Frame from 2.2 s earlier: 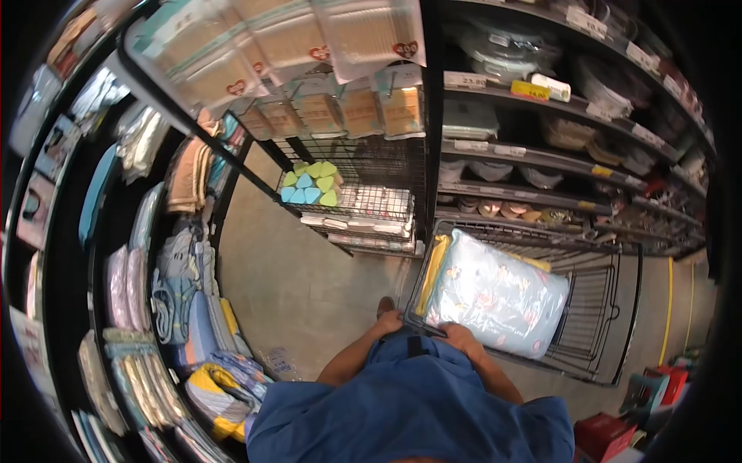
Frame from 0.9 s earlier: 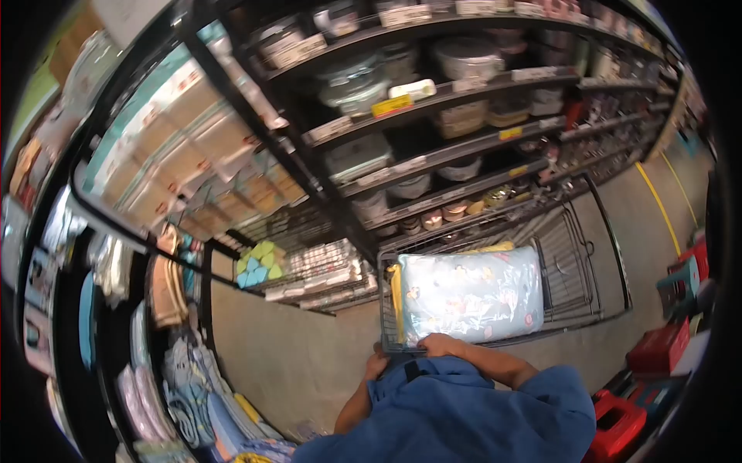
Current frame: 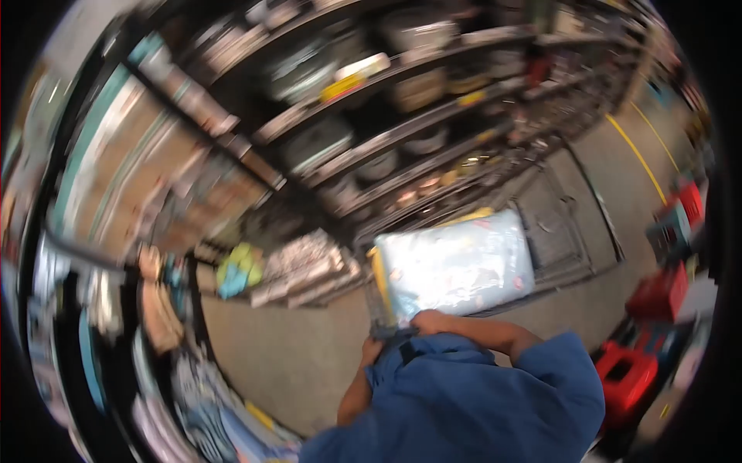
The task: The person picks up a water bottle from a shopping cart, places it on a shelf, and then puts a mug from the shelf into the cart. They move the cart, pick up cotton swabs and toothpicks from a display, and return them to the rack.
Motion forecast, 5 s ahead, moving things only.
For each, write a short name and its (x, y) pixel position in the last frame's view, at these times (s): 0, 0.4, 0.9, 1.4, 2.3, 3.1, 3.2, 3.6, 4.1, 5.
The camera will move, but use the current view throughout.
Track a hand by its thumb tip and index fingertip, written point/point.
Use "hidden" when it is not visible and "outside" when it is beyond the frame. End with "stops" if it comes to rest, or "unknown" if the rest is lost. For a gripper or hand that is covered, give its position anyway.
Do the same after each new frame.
black wire shopping cart: (487, 245) (475, 253) (475, 255) (475, 256) (459, 252) stops
small white box with red label: hidden hidden hidden hidden (311, 288) (308, 277) (313, 277) (395, 292) (408, 309) (408, 309)
left hand: (385, 338)/(381, 337) (387, 343)/(381, 338) (386, 341)/(381, 338) (383, 340)/(377, 336) (309, 303)/(290, 294) (304, 288)/(297, 277) (314, 298)/(305, 283) (385, 313)/(382, 287) (383, 317)/(387, 310) (278, 294)/(270, 284)
right hand: (419, 337)/(417, 329) (420, 336)/(416, 329) (417, 336)/(415, 329) (417, 336)/(415, 330) (337, 299)/(330, 277) (315, 289)/(317, 270) (321, 297)/(325, 277) (401, 304)/(411, 292) (425, 305)/(436, 298) (281, 297)/(278, 288)

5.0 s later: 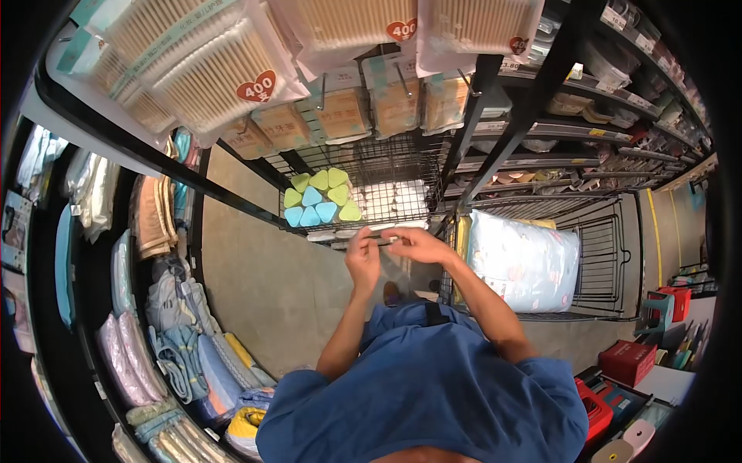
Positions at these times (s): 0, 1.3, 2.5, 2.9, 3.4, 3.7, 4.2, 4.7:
toothpick holder with green lid: hidden (448, 234) (515, 299) stops
small toothpick packet: (340, 113) (340, 113) (340, 113) (340, 113) (336, 114) (337, 126) (349, 173) (502, 276)
left hand: (375, 243)/(367, 229) (460, 270)/(456, 235) (424, 267)/(423, 258) (374, 181)/(348, 154) (337, 139)/(313, 121) (341, 156)/(314, 134) (382, 216)/(336, 179) (495, 293)/(489, 268)
right hand: (391, 252)/(383, 238) (451, 254)/(462, 217) (518, 281)/(514, 270) (423, 211)/(412, 170) (348, 132)/(369, 116) (350, 146)/(368, 121) (387, 221)/(397, 169) (505, 287)/(509, 278)

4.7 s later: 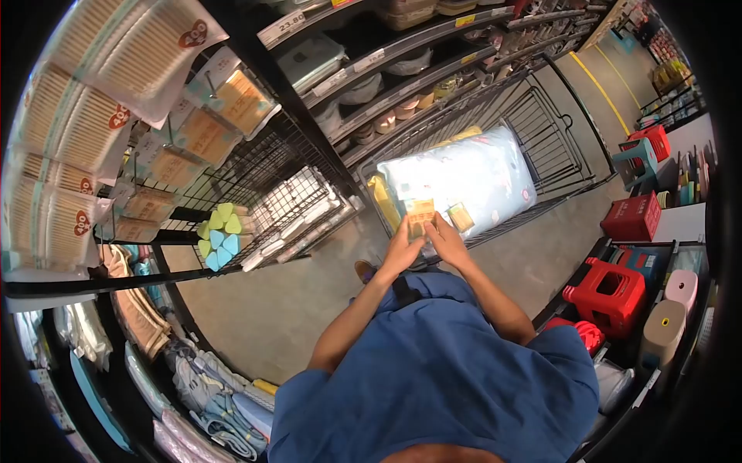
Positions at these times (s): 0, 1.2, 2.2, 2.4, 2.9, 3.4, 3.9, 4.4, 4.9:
small toothpick packet: (420, 215) (442, 227) stops
large bag of cotton swabs: (46, 226) (46, 226) (51, 178) (35, 156) (369, 130) (427, 202) (415, 175) (420, 178) (420, 178)
left hand: (421, 236)/(406, 214) (388, 231)/(384, 221) (66, 274)/(56, 265) (60, 285)/(46, 285) (347, 235)/(298, 220) (436, 231)/(426, 214) (419, 185)/(406, 176) (395, 235)/(374, 215) (405, 245)/(382, 231)
right hand: (427, 225)/(433, 213) (431, 213)/(443, 203) (75, 271)/(59, 234) (71, 291)/(37, 242) (358, 237)/(358, 194) (440, 237)/(449, 215) (421, 203)/(432, 189) (458, 211)/(463, 199) (500, 213)/(508, 215)

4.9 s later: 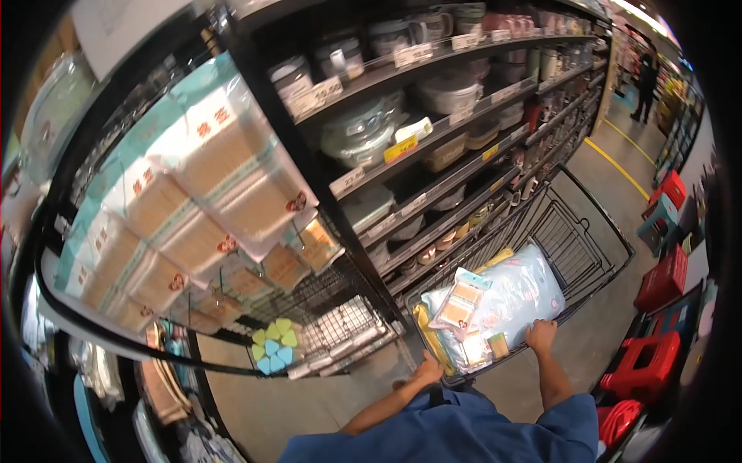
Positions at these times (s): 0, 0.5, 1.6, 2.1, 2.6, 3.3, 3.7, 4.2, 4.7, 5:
black wire shopping cart: (522, 281) (530, 284) (548, 262) (556, 255) (568, 246) (582, 228) (581, 222) (581, 205) (574, 191) (571, 193)
left hand: (444, 364)/(423, 353) (443, 366)/(425, 356) (485, 345)/(479, 349) (495, 341)/(482, 344) (500, 330)/(498, 332) (536, 294)/(519, 292) (537, 281)/(518, 279) (527, 264)/(517, 263) (532, 248)/(520, 247) (535, 246)/(517, 249)
right hand: (530, 327)/(537, 327) (535, 328)/(538, 329) (562, 305)/(565, 303) (575, 300)/(578, 299) (591, 281)/(593, 280) (604, 256)/(605, 255) (602, 247)/(604, 247) (599, 228)/(599, 229) (595, 215)/(596, 217) (593, 213)/(593, 213)

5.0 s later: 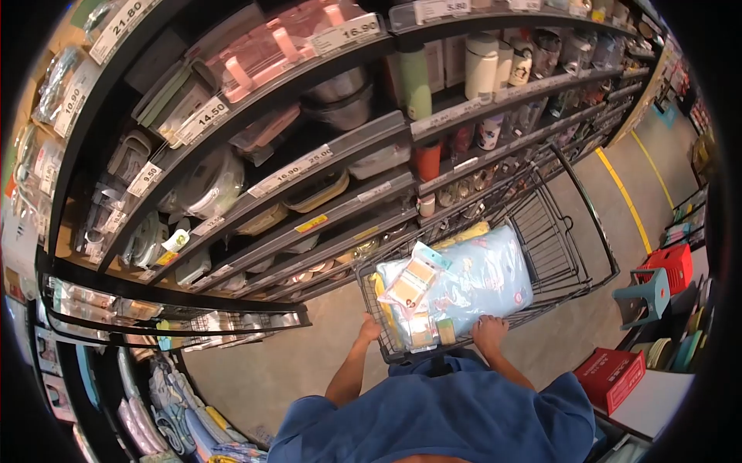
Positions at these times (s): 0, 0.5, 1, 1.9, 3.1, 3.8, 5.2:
clear round food container: (379, 159) (379, 159) (369, 162) (448, 263) stops
steel bowl with dark-rimmed lid: (339, 88) (339, 88) (339, 88) hidden (333, 91) (398, 198) (466, 305)
left hand: (380, 323)/(364, 314) (344, 199)/(335, 187) (352, 172)/(351, 164) (443, 290)/(432, 267) (315, 102)/(310, 95) (423, 263)/(388, 231) (416, 331)/(407, 320)
right hand: (480, 322)/(483, 320) (407, 199)/(412, 176) (385, 168)/(390, 150) (471, 281)/(474, 260) (359, 82)/(364, 69) (461, 235)/(468, 181) (503, 301)/(508, 296)

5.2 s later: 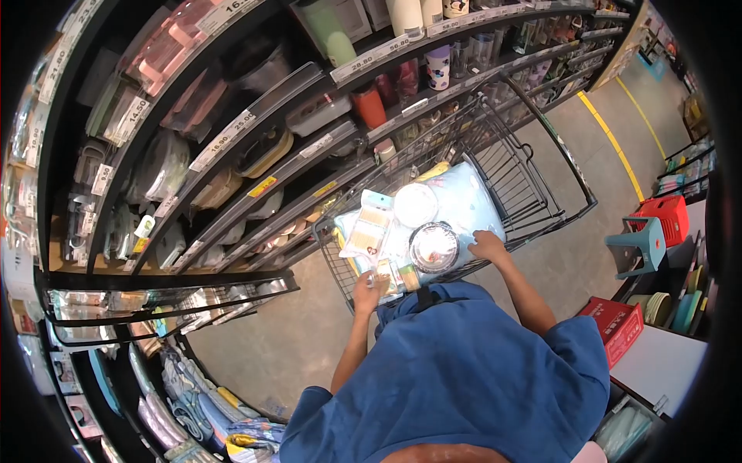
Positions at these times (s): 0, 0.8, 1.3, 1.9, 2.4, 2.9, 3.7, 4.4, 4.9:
black wire shopping cart: (458, 206) (456, 206) (473, 214) (486, 214) (495, 206) (507, 194) (539, 175) (559, 152) (577, 143)
left hand: (379, 283)/(370, 272) (365, 289)/(335, 281) (367, 289)/(335, 278) (379, 287)/(349, 282) (396, 282)/(371, 279) (415, 273)/(386, 270) (456, 257)/(426, 254) (493, 220)/(478, 216) (511, 204)/(495, 197)
right hand: (471, 247)/(477, 241) (495, 253)/(500, 249) (498, 259)/(503, 257) (509, 263)/(514, 261) (526, 249)/(531, 248) (542, 230)/(547, 231) (575, 209)/(577, 207) (595, 186)/(597, 187) (606, 173)/(607, 174)

